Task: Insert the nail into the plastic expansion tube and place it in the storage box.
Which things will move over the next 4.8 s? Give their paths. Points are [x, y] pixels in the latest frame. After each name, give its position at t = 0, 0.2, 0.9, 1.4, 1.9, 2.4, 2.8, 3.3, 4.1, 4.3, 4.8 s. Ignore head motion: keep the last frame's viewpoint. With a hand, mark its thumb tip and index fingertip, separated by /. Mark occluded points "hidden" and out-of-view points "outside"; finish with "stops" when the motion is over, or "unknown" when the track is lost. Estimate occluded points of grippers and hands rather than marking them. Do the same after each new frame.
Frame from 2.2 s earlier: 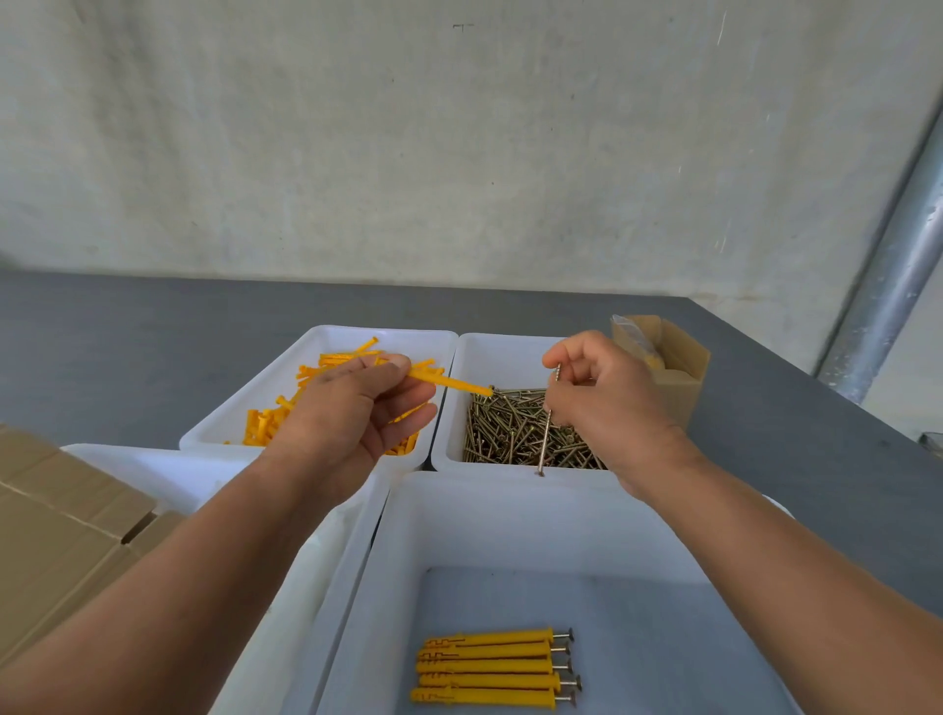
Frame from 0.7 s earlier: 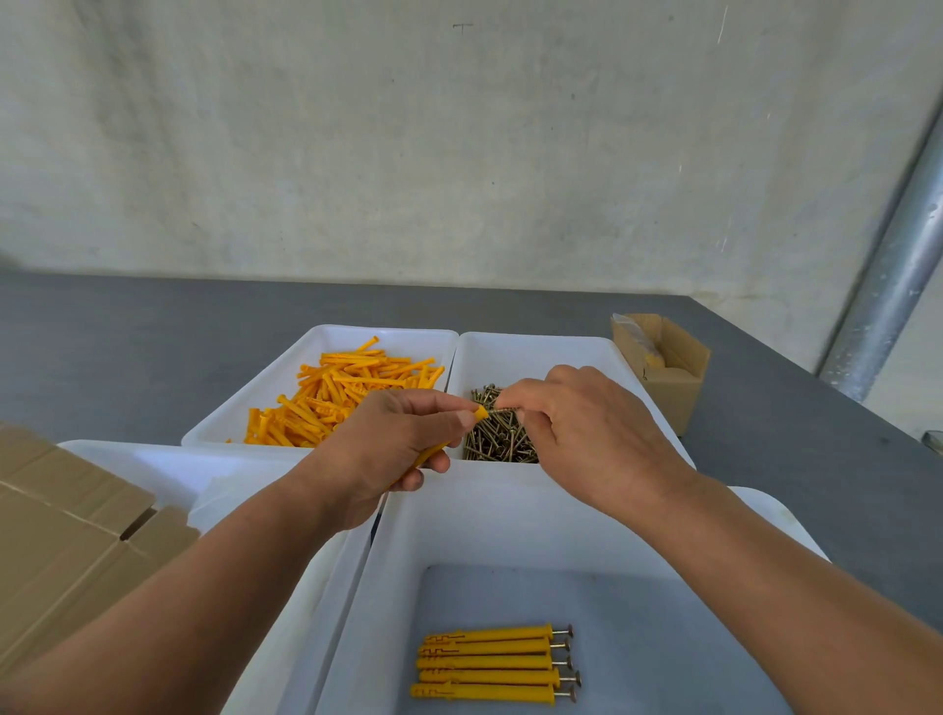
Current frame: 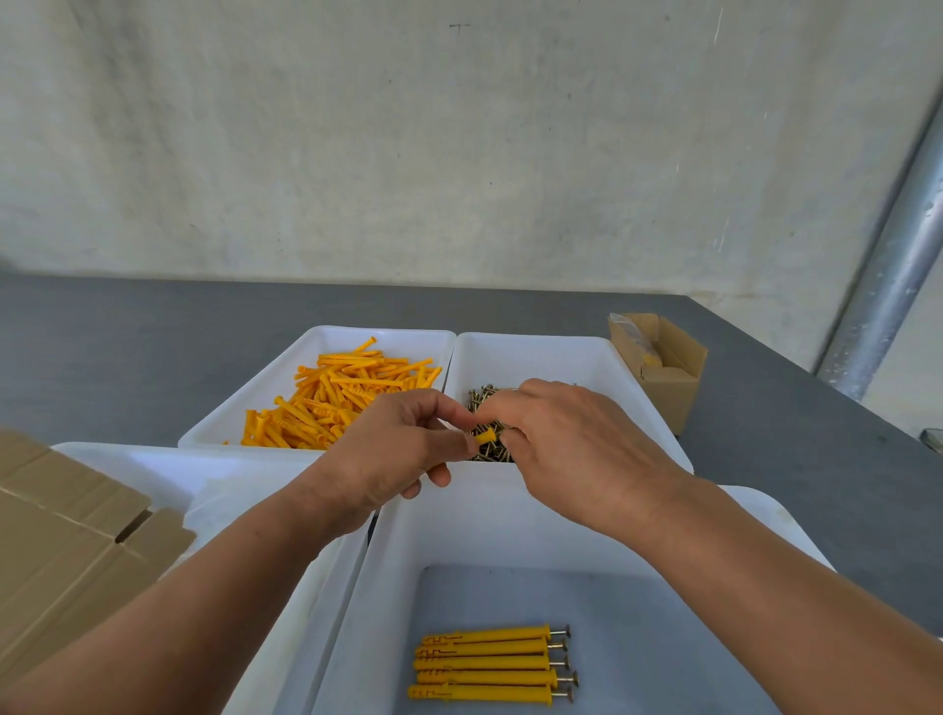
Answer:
yellow expansion tube: [469, 444] [481, 446] [479, 569] [483, 619] stops
yellow expansion tube: hidden hidden hidden hidden hidden hidden hidden hidden [477, 432] [489, 461] [495, 472]
left hand: [472, 442]/[477, 428] [471, 450]/[476, 430] [410, 388]/[416, 410] [417, 419]/[383, 460] [426, 423]/[398, 446] [427, 424]/[400, 450] [427, 423]/[398, 454] [390, 411]/[379, 404] [485, 456]/[489, 424] [492, 486]/[501, 461] [496, 495]/[507, 472]
right hand: [504, 423]/[464, 403] [508, 438]/[452, 414] [524, 540]/[511, 544] [527, 588]/[526, 594] [550, 411]/[581, 457] [550, 430]/[582, 440] [546, 433]/[575, 445] [570, 443]/[597, 468] [562, 392]/[568, 326] [556, 361]/[579, 318] [546, 367]/[578, 329]

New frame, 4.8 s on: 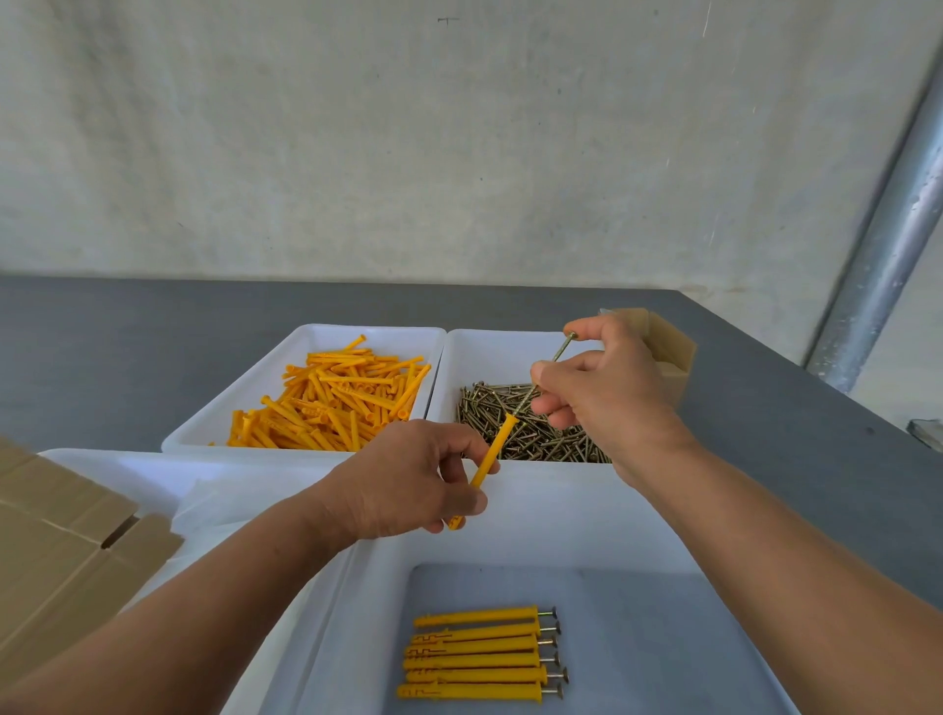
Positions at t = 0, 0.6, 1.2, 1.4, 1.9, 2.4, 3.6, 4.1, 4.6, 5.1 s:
yellow expansion tube: [476, 616] [476, 616] [476, 616] [476, 616] [476, 616] [472, 672] [477, 704] stops
metal nail: [544, 612] [544, 612] [544, 612] [544, 612] [544, 612] [549, 660] [561, 696] stops
yellow expansion tube: [485, 469] [492, 486] [478, 580] [475, 591] [466, 602] [458, 661] [462, 691] stops
metal nail: [542, 376] hidden hidden hidden hidden [531, 648] [541, 681] stops
row of yellow tubes with nails: [477, 662] [477, 662] [477, 662] [477, 662] [477, 662] [474, 698] outside stops
left hand: [485, 493]/[496, 469] [485, 508]/[494, 483] [467, 574]/[476, 560] [462, 579]/[475, 565] [477, 467]/[480, 480] [385, 412]/[371, 434] [381, 421]/[351, 460] [373, 423]/[353, 445] [388, 406]/[369, 441] [377, 407]/[368, 434]
right hand: [534, 363]/[566, 325] [530, 423]/[523, 432] [530, 566]/[530, 565] [529, 578]/[529, 576] [518, 579]/[497, 576] [505, 621]/[469, 644] [519, 428]/[535, 446] [527, 432]/[557, 477] [535, 434]/[563, 462] [518, 426]/[556, 458]

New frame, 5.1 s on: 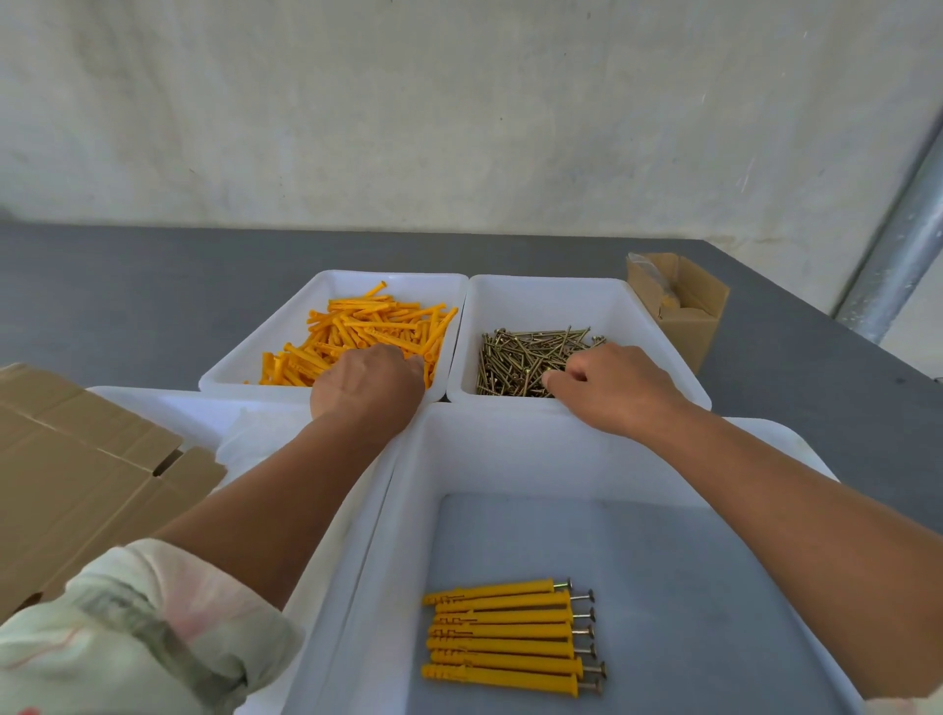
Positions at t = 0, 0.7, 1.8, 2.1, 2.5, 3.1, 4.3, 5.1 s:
yellow expansion tube: hidden hidden [426, 344] [430, 404] [438, 422] [452, 445] [496, 602] [498, 599]
metal nail: hidden hidden [539, 371] [535, 342] [536, 356] [524, 417] hidden [572, 599]
left hand: [406, 347]/[397, 373] [397, 364]/[389, 384] [401, 293]/[415, 312] [446, 353]/[464, 368] [479, 374]/[503, 390] [506, 417]/[513, 410] [439, 373]/[410, 417] [419, 363]/[407, 397]
right hand: [545, 367]/[584, 397] [542, 376]/[585, 405] [575, 338]/[579, 353] [577, 326]/[577, 329] [573, 333]/[572, 335] [521, 397]/[523, 408] [558, 598]/[554, 588] [552, 384]/[604, 445]

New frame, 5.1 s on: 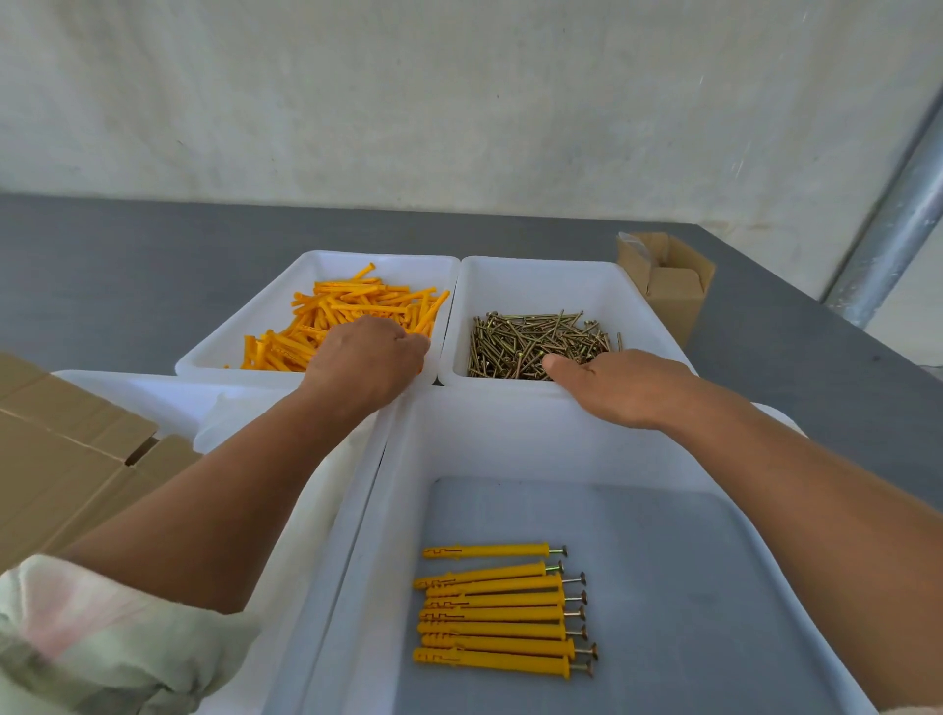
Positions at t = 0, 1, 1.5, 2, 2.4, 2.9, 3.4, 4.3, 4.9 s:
yellow expansion tube: hidden [463, 329] [471, 381] [481, 383] [486, 415] [465, 353] [451, 345] [477, 337] [491, 529]
metal nail: hidden hidden [535, 326] [520, 359] [549, 310] [540, 330] [538, 327] hidden hidden
left hand: [413, 330]/[401, 364] [453, 281]/[465, 305] [483, 333]/[492, 348] [493, 333]/[506, 352] [519, 370]/[524, 384] [462, 316]/[459, 331] [442, 319]/[444, 325] [456, 317]/[450, 327] [406, 330]/[382, 364]
right hand: [542, 352]/[590, 412] [547, 372]/[565, 389] [557, 329]/[545, 315] [534, 356]/[498, 332] [538, 309]/[543, 244] [538, 309]/[555, 277] [539, 307]/[565, 278] [527, 327]/[524, 338] [546, 519]/[553, 518]

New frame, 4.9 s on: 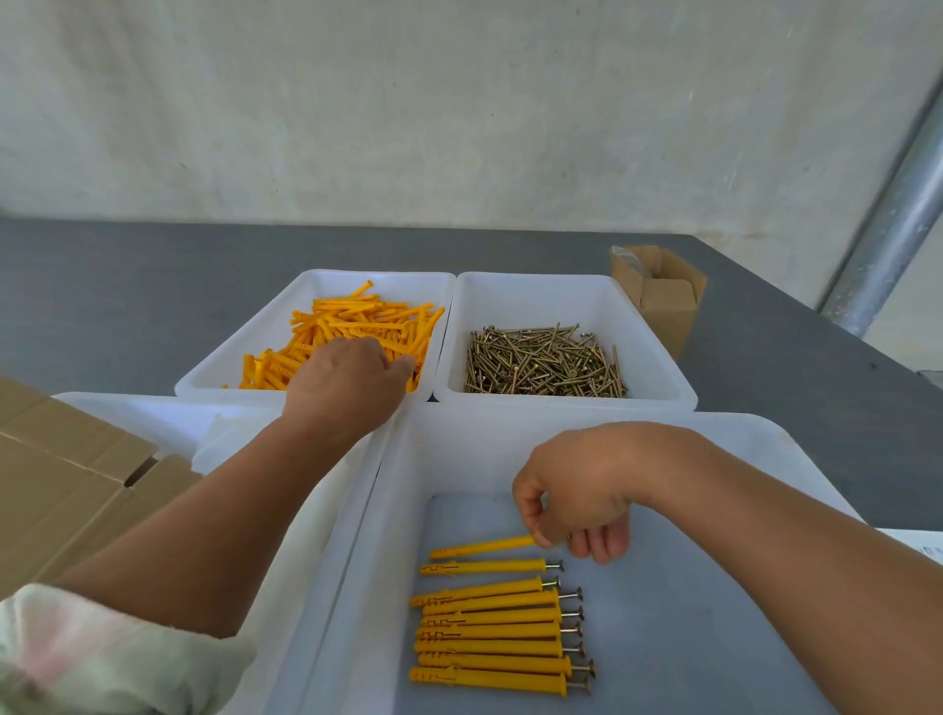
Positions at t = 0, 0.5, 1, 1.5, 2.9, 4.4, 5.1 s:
yellow expansion tube: hidden hidden hidden hidden hidden [472, 374] [437, 355]
metal nail: hidden hidden hidden hidden hidden [531, 359] [521, 436]
left hand: [401, 347]/[378, 381] [424, 359]/[382, 405] [433, 361]/[381, 391] [434, 362]/[383, 394] [379, 339]/[401, 318] [480, 348]/[465, 349] [432, 329]/[423, 318]
right hand: [541, 535]/[548, 533] [501, 474]/[526, 481] [539, 363]/[566, 399] [543, 367]/[566, 407] [558, 362]/[545, 368] [514, 345]/[519, 368] [495, 424]/[487, 439]

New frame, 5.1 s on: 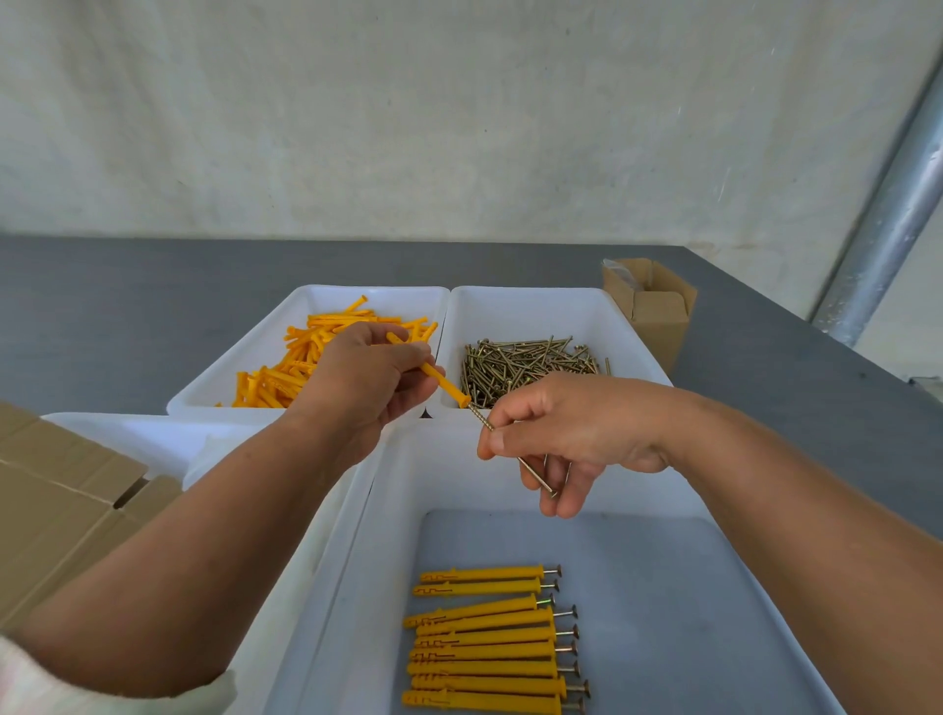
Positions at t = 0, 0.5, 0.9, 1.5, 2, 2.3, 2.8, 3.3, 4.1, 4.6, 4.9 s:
yellow expansion tube: [429, 370] [455, 384] [470, 448] [485, 559] stops
metal nail: [513, 451] [524, 459] [535, 493] [544, 529] [550, 557] stops
yellow expansion tube: hidden hidden hidden hidden hidden hidden hidden hidden [430, 348] [446, 372] [454, 384]
metal nail: hidden hidden hidden hidden hidden hidden hidden hidden [522, 338] [509, 358] [510, 368]
left hand: [424, 345]/[415, 334] [458, 361]/[443, 348] [456, 353]/[446, 356] [411, 373]/[369, 420] [415, 378]/[371, 411] [418, 377]/[375, 411] [418, 377]/[382, 419] [376, 374]/[372, 404] [441, 347]/[458, 337] [463, 379]/[478, 358] [465, 393]/[480, 377]
right hand: [487, 440]/[479, 455] [479, 434]/[486, 448] [494, 476]/[500, 486] [517, 559]/[531, 555] [489, 402]/[516, 424] [524, 383]/[557, 433] [521, 384]/[562, 434] [555, 393]/[562, 417] [533, 333]/[520, 344] [517, 348]/[498, 352] [502, 355]/[490, 359]

